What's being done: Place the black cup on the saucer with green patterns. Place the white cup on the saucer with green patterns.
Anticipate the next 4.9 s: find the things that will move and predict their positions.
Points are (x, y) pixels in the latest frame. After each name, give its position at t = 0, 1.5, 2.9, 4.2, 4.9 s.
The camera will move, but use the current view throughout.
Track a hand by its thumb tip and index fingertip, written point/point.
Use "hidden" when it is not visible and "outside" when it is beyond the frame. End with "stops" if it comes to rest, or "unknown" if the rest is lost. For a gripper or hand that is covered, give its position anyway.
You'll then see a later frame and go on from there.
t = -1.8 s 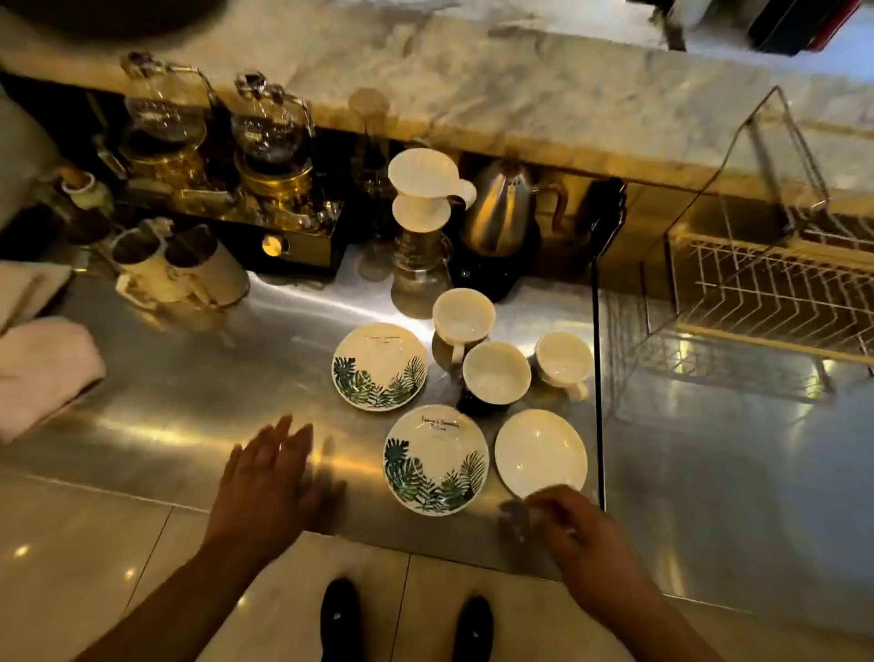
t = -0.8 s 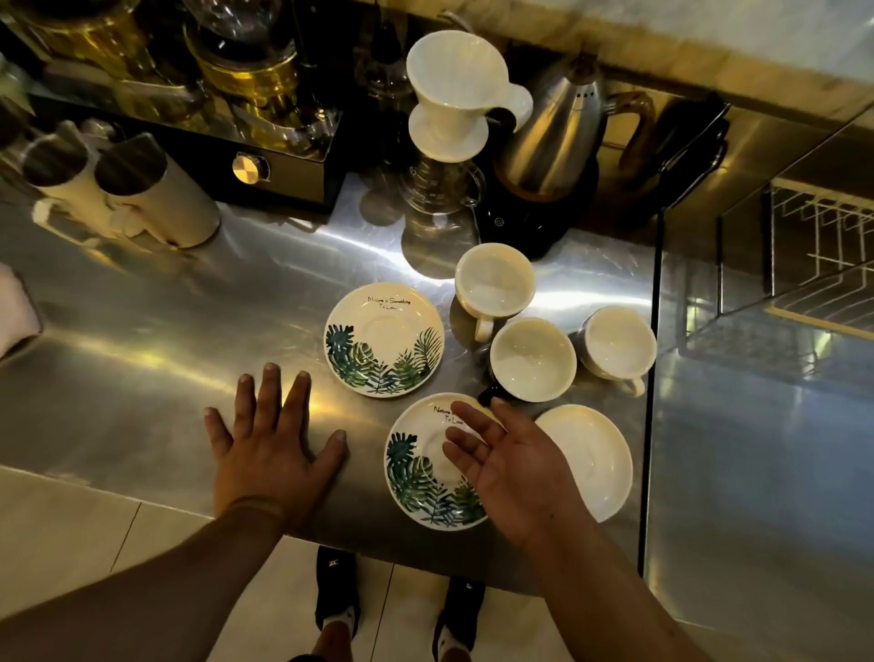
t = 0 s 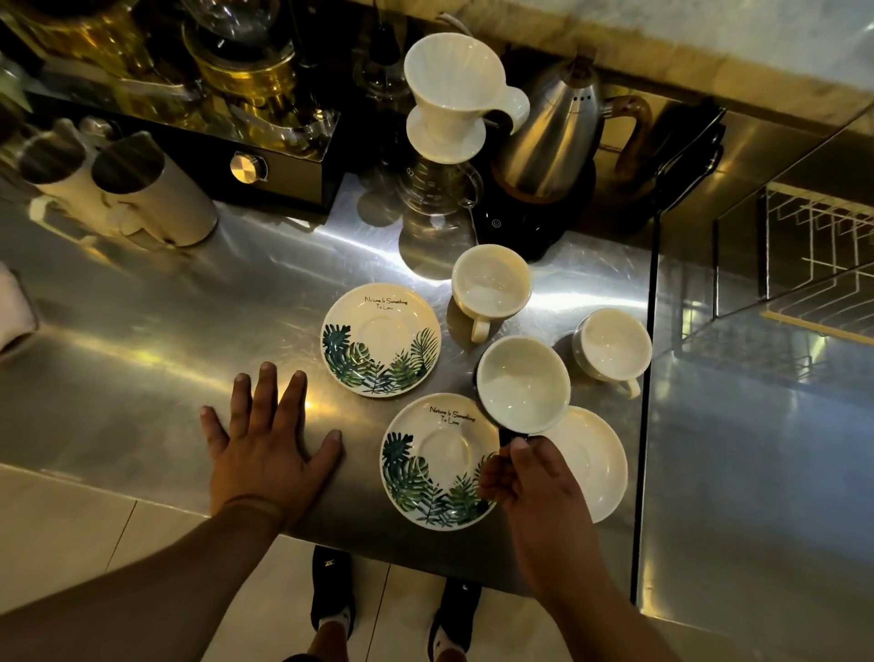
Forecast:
black cup with white interior: (523, 386) (451, 462) stops
white cup: (490, 283) (490, 283) (492, 281) (396, 290) (377, 325)
right hand: (516, 441)/(493, 452) (461, 519)/(450, 534) (479, 312)/(483, 325) (425, 326)/(419, 350) (416, 350)/(415, 365)

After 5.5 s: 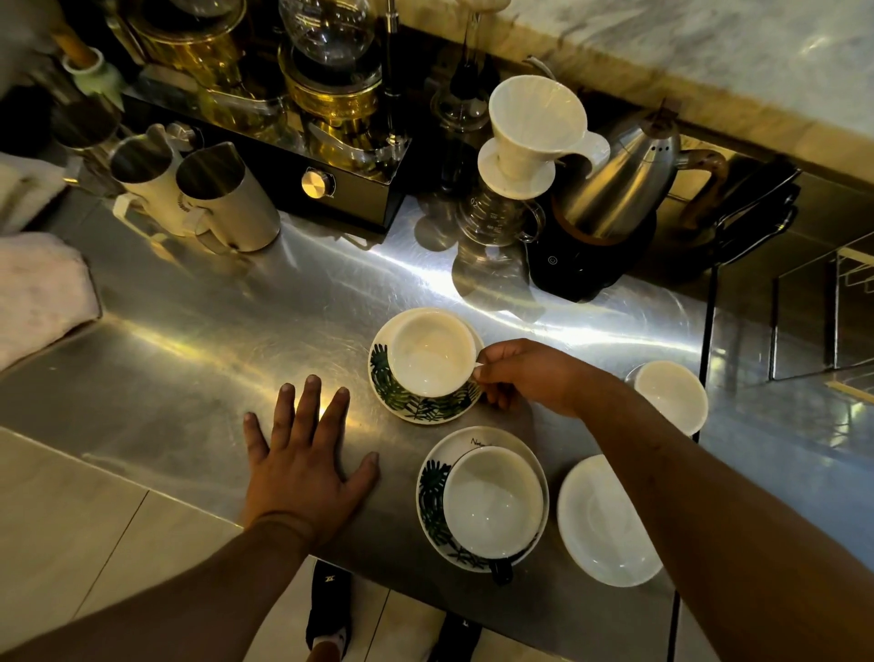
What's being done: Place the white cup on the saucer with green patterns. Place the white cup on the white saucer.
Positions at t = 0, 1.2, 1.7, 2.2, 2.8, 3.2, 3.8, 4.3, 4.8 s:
small white cup: (672, 396) (672, 396) (666, 398) (668, 400) (673, 409) (658, 478) (645, 515) (638, 524) (640, 525)
right hand: (475, 373)/(477, 388) (647, 449)/(644, 428) (669, 452)/(673, 442) (675, 445)/(664, 451) (677, 462)/(655, 471) (669, 535)/(648, 544) (659, 569)/(642, 593) (649, 577)/(632, 588) (650, 576)/(637, 587)

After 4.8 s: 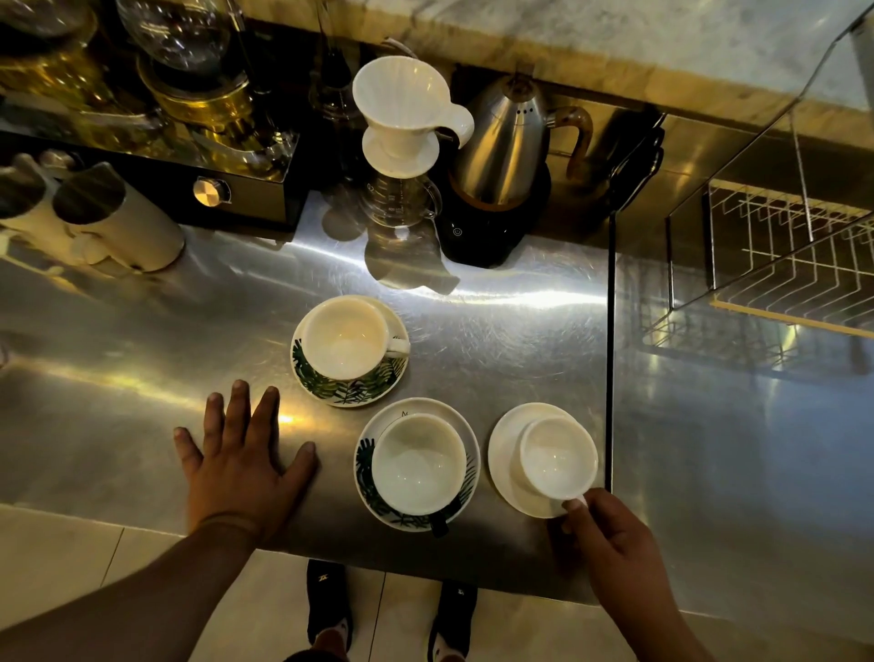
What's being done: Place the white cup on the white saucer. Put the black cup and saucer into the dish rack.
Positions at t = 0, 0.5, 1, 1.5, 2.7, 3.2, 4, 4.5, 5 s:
black cup with white interior: (418, 464) (418, 464) (418, 464) (421, 463) (556, 452) (795, 493) outside outside outside
larger green leaf-patterned saucer: (417, 465) (417, 465) (417, 465) (417, 467) (522, 461) (710, 494) outside outside outside
left hand: (305, 443)/(266, 390) (306, 444)/(266, 391) (319, 472)/(309, 440) (375, 477)/(368, 412) (453, 486)/(457, 410) (660, 529)/(654, 443) outside outside outside
right hand: (571, 502)/(560, 514) (570, 505)/(578, 497) (497, 546)/(499, 538) (460, 500)/(472, 470) (620, 525)/(618, 474) (847, 565)/(869, 530) outside outside outside

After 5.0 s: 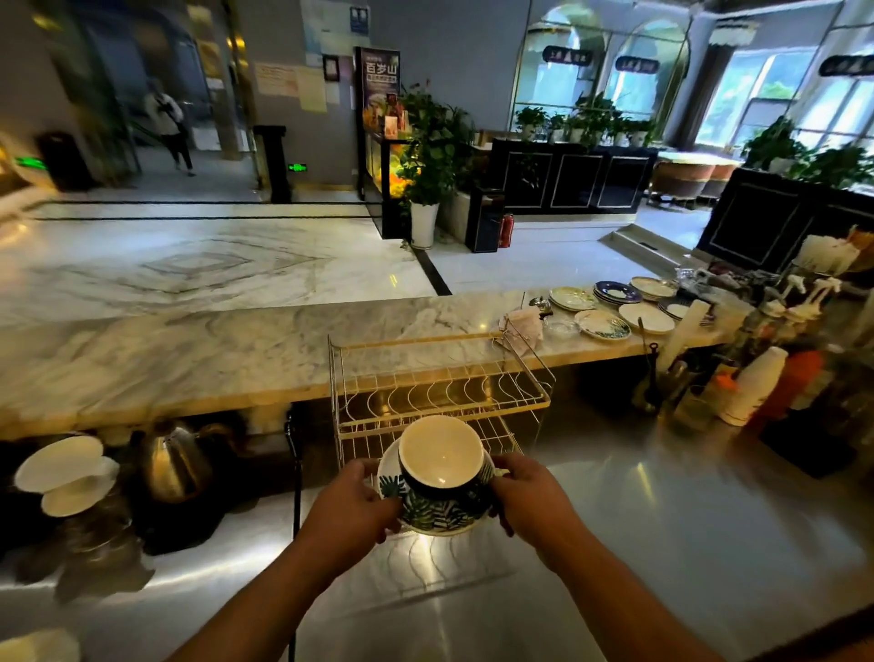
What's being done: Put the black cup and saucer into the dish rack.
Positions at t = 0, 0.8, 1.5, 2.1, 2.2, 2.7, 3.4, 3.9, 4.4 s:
black cup with white interior: (441, 457) (433, 403) (440, 362) (433, 363) (432, 364) (435, 359) (437, 357) (419, 354) (396, 348)
larger green leaf-patterned saucer: (436, 486) (426, 426) (438, 380) (432, 379) (432, 380) (435, 374) (436, 372) (419, 368) (397, 362)
left hand: (402, 503)/(385, 468) (393, 433)/(379, 408) (420, 383)/(404, 369) (420, 378)/(401, 366) (419, 379)/(400, 368) (418, 380)/(402, 367) (458, 412)/(444, 379) (443, 409)/(420, 377) (422, 400)/(395, 370)
right hand: (490, 480)/(484, 459) (472, 418)/(460, 404) (475, 366)/(467, 358) (469, 367)/(461, 360) (468, 367)/(461, 361) (483, 372)/(474, 358) (484, 405)/(471, 368) (454, 400)/(448, 367) (428, 392)/(422, 361)

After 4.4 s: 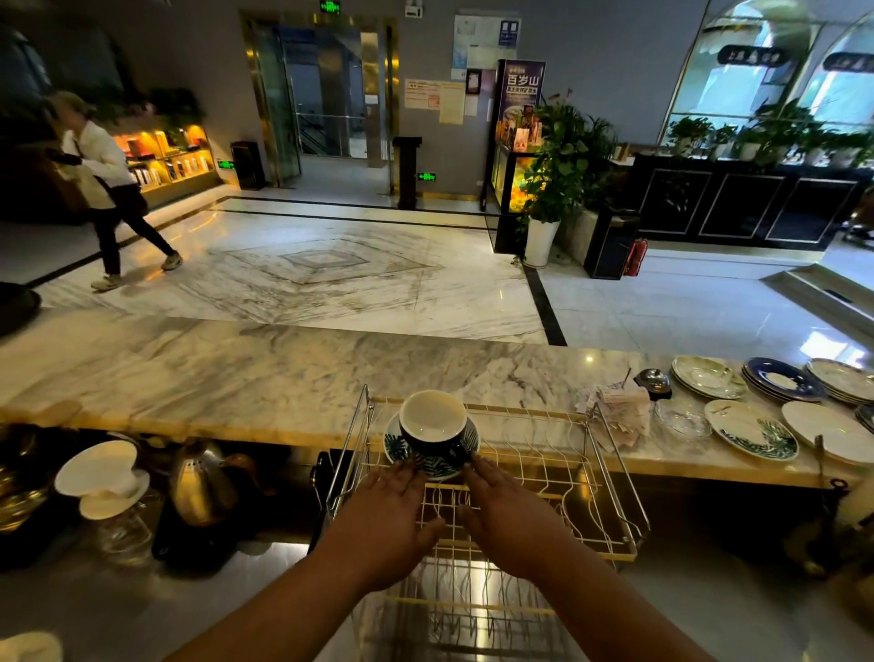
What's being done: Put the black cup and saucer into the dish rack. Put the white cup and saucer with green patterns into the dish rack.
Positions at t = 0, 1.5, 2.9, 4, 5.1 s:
white cup: hidden outside outside outside (105, 566)
smaller green leaf-patterned saucer: hidden outside outside outside (118, 592)
left hand: (443, 514)/(423, 456) (427, 521)/(415, 463) outside outside outside/(17, 582)
right hand: (455, 502)/(460, 451) (438, 526)/(446, 469) outside outside (156, 572)/(147, 573)

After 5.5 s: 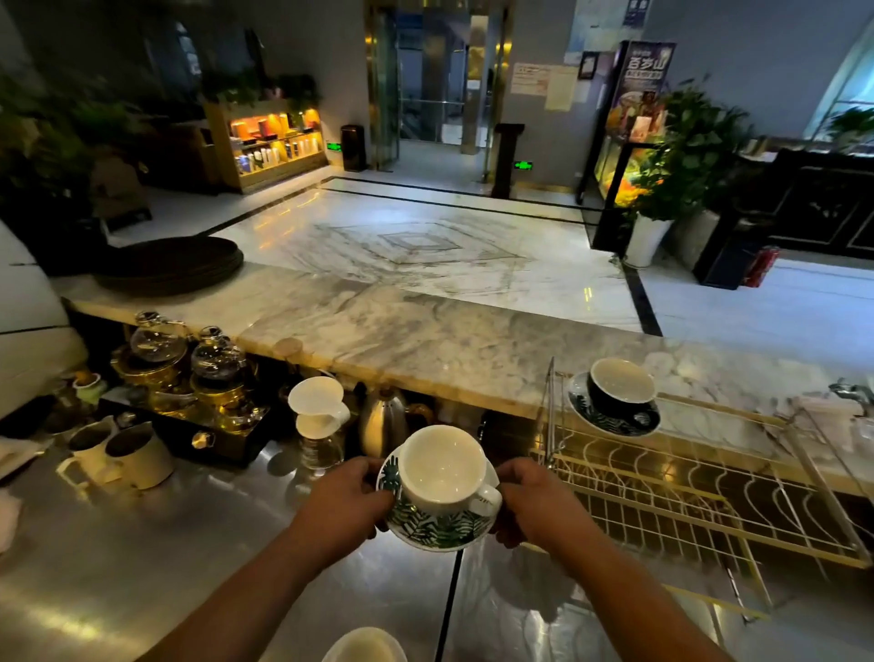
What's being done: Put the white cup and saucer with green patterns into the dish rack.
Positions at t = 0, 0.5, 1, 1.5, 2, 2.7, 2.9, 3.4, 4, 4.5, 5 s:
white cup: (442, 468) (550, 484) (685, 497) (718, 479) (714, 458) (716, 456) (723, 456) (740, 455) (745, 452) (756, 435) (759, 418)
smaller green leaf-patterned saucer: (438, 496) (537, 510) (664, 522) (697, 500) (696, 480) (697, 476) (703, 475) (716, 471) (723, 468) (735, 451) (739, 433)
left hand: (388, 499)/(395, 474) (491, 502)/(499, 476) (620, 505)/(625, 479) (667, 488)/(661, 464) (677, 466)/(670, 445) (685, 469)/(670, 440) (694, 471)/(675, 444) (699, 511)/(695, 469) (710, 527)/(705, 479) (731, 506)/(722, 463) (734, 483)/(723, 446)
right hand: (498, 488)/(491, 488) (614, 529)/(598, 519) (758, 545)/(744, 543) (795, 514)/(778, 513) (781, 484)/(768, 484) (780, 482)/(765, 479) (796, 498)/(778, 487) (779, 543)/(765, 494) (741, 558)/(740, 503) (757, 521)/(759, 482) (760, 494)/(761, 461)

